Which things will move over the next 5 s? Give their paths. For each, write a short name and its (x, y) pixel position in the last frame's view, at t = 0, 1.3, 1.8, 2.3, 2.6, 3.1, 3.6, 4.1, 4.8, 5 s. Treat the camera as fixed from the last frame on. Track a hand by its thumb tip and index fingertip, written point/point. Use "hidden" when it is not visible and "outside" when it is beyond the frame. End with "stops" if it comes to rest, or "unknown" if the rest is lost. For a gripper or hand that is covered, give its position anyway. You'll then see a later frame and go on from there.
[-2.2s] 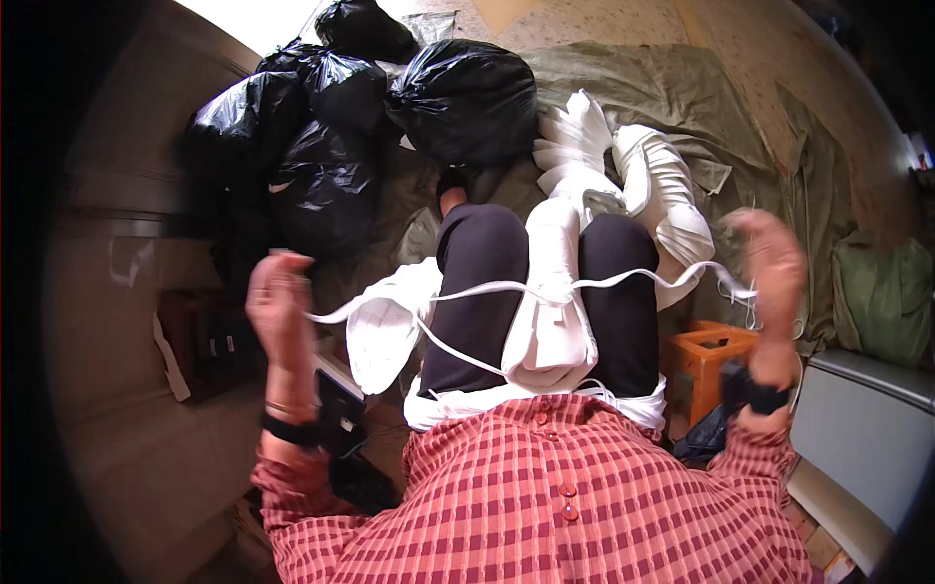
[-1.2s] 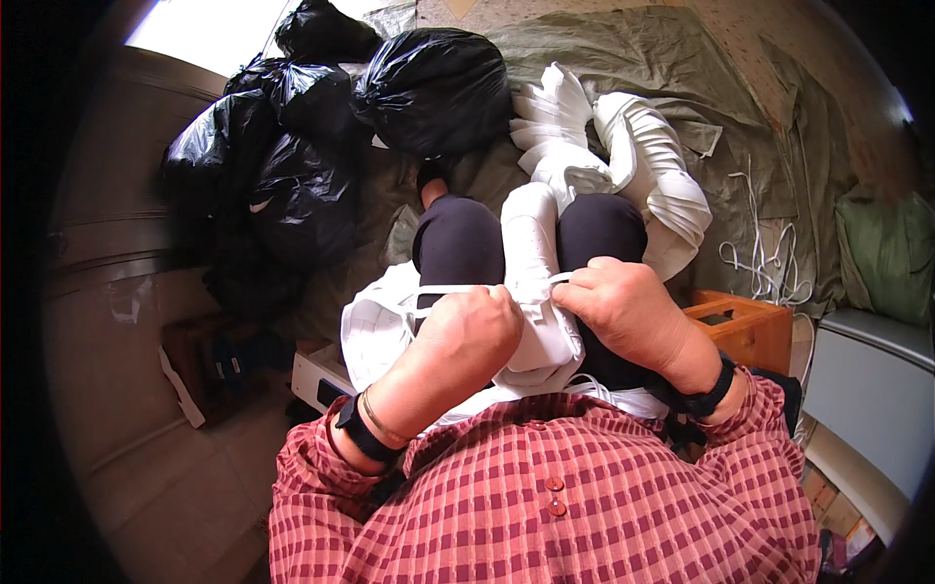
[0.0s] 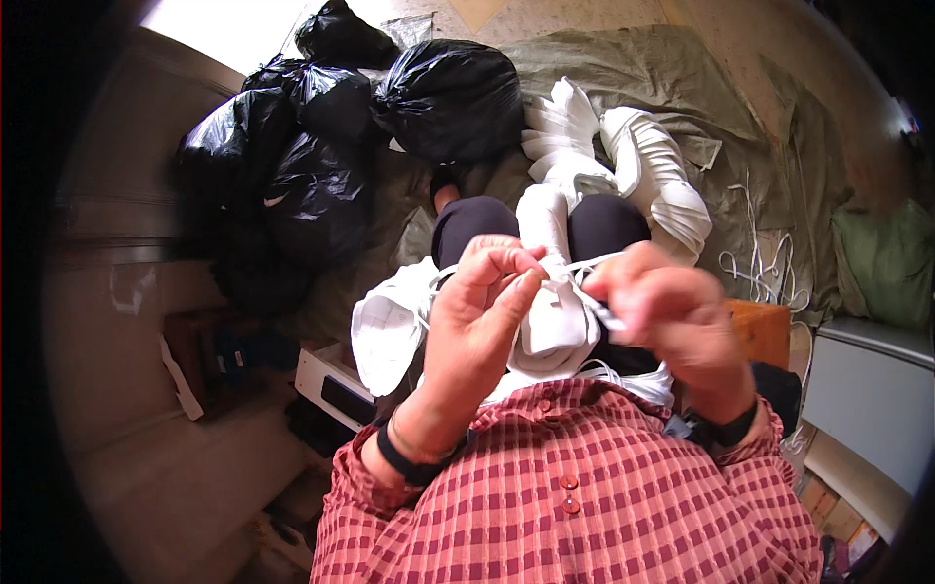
white flat shoelace: (557, 274) (547, 275) (545, 280) (544, 277) (529, 268) (539, 285) (536, 284) (547, 290) stops
left hand: (536, 278)/(537, 275) (529, 306)/(543, 282) (531, 305)/(530, 296) (421, 142)/(429, 133) (326, 131)/(334, 119) (524, 312)/(527, 291) (494, 305)/(500, 289) (345, 282)/(347, 295) (526, 298)/(528, 289) (532, 304)/(527, 290)
right hand: (621, 330)/(629, 330) (574, 307)/(572, 285) (570, 302)/(564, 282) (599, 304)/(583, 276) (577, 298)/(568, 281) (563, 302)/(548, 279) (555, 307)/(554, 269) (691, 234)/(686, 212) (584, 301)/(585, 287) (573, 291)/(573, 279)

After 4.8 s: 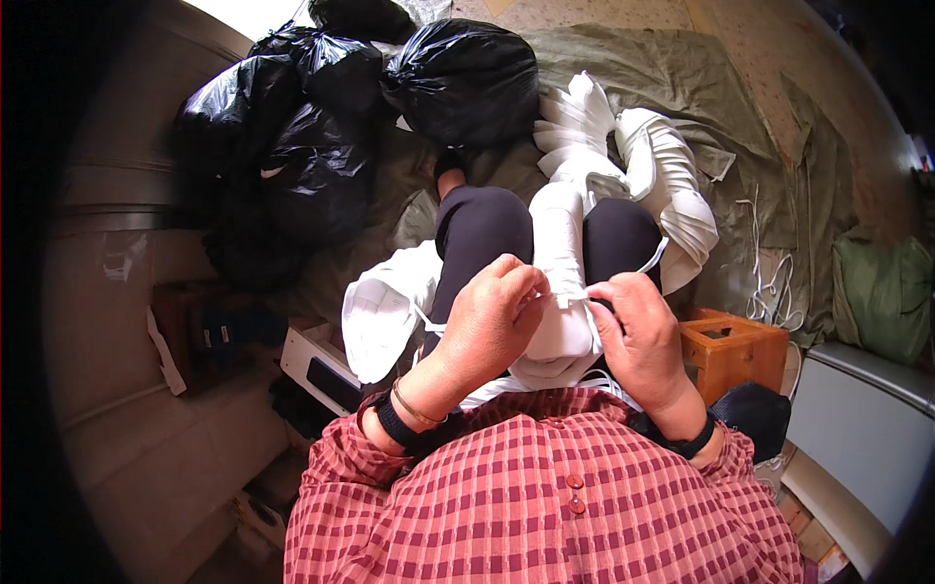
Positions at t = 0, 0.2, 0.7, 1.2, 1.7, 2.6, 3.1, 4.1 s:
left hand: (535, 298)/(539, 290) (541, 305)/(537, 291) (543, 318)/(527, 315) (523, 336)/(522, 323) (545, 306)/(539, 302) (534, 293)/(526, 303) (516, 326)/(511, 322) (500, 328)/(519, 302)
right hand: (596, 309)/(600, 295) (586, 297)/(587, 285) (567, 302)/(578, 309) (615, 307)/(622, 333) (622, 281)/(591, 283) (644, 272)/(617, 297) (621, 213)/(600, 222) (675, 221)/(656, 218)

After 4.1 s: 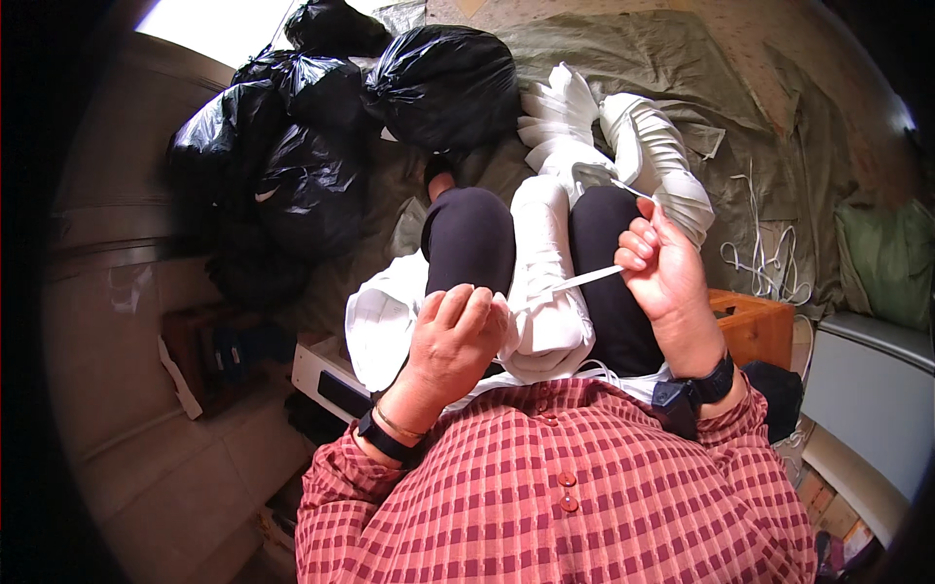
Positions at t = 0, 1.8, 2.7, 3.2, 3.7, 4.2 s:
white flat shoelace: (558, 288) (547, 301) (559, 289) (545, 286) (542, 286) (535, 301)
left hand: (490, 327)/(506, 299) (449, 326)/(453, 320) (524, 326)/(521, 302) (509, 319)/(504, 298) (515, 318)/(508, 300) (525, 317)/(528, 308)
right hand: (661, 203)/(640, 201) (610, 303)/(602, 295) (587, 327)/(596, 289) (575, 324)/(577, 294) (578, 320)/(575, 286) (560, 330)/(558, 324)

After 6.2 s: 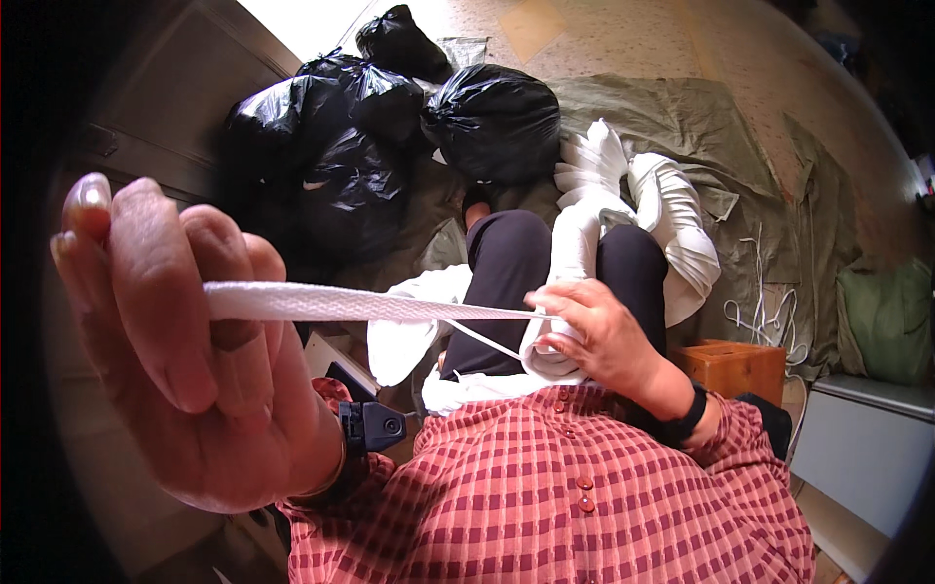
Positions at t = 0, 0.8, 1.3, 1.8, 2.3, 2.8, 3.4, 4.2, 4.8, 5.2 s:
white flat shoelace: (467, 311) (573, 332) (576, 328) (578, 329) (564, 337) (551, 337) (562, 335) (576, 309) (582, 308) (612, 298)
left hand: (216, 245)/(119, 207) (560, 377)/(576, 360) (566, 370)/(580, 347) (572, 370)/(581, 350) (541, 384)/(549, 366) (519, 341)/(524, 317) (525, 309)/(517, 311) (547, 323)/(555, 307) (541, 334)/(558, 305) (612, 357)/(616, 316)
right hand: (550, 335)/(548, 308) (601, 319)/(601, 309) (589, 317)/(591, 308) (590, 314)/(597, 305) (597, 310)/(596, 303) (572, 364)/(565, 352) (600, 375)/(599, 367) (600, 309)/(593, 287) (591, 301)/(591, 292) (740, 256)/(697, 308)

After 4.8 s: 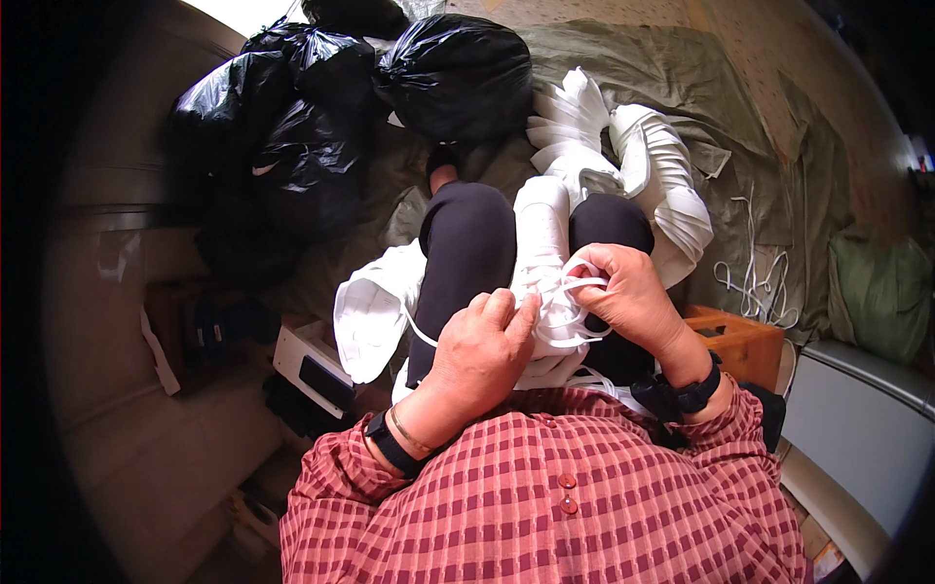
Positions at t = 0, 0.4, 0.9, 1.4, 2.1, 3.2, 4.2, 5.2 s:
white flat shoelace: (565, 299) (603, 316) (547, 311) (545, 309) (554, 307) (546, 307) (561, 313) (463, 489)
left hand: (518, 330)/(536, 298) (600, 366)/(606, 321) (307, 289)/(314, 312) (469, 341)/(478, 325) (489, 335)/(497, 337) (507, 334)/(501, 318) (558, 325)/(553, 309) outside
right hand: (576, 291)/(575, 278) (781, 309)/(713, 360) (765, 261)/(753, 266) (782, 213)/(772, 196) (603, 321)/(600, 311) (582, 336)/(585, 307) (576, 312)/(563, 300) (530, 331)/(544, 264)

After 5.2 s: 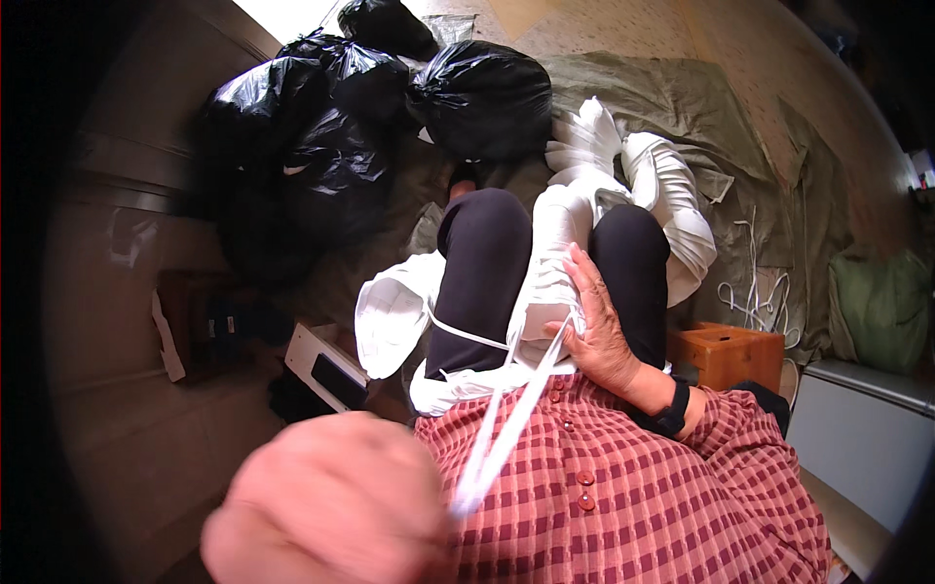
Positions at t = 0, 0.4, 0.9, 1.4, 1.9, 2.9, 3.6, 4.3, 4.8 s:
white flat shoelace: (538, 358) (579, 323) (550, 338) (533, 338) (580, 310) (562, 307) stops
left hand: outside outside (484, 583)/(489, 552) outside/(348, 549) (538, 325)/(538, 299) (314, 252)/(322, 269) (497, 345)/(507, 326) (504, 334)/(517, 326) (519, 339)/(521, 324)
right hand: (550, 326)/(565, 262) (600, 316)/(586, 286) (567, 307)/(575, 310) (584, 326)/(573, 291) (667, 277)/(641, 305) (736, 250)/(723, 248) (624, 326)/(612, 316) (610, 321)/(612, 317) (592, 340)/(600, 327)

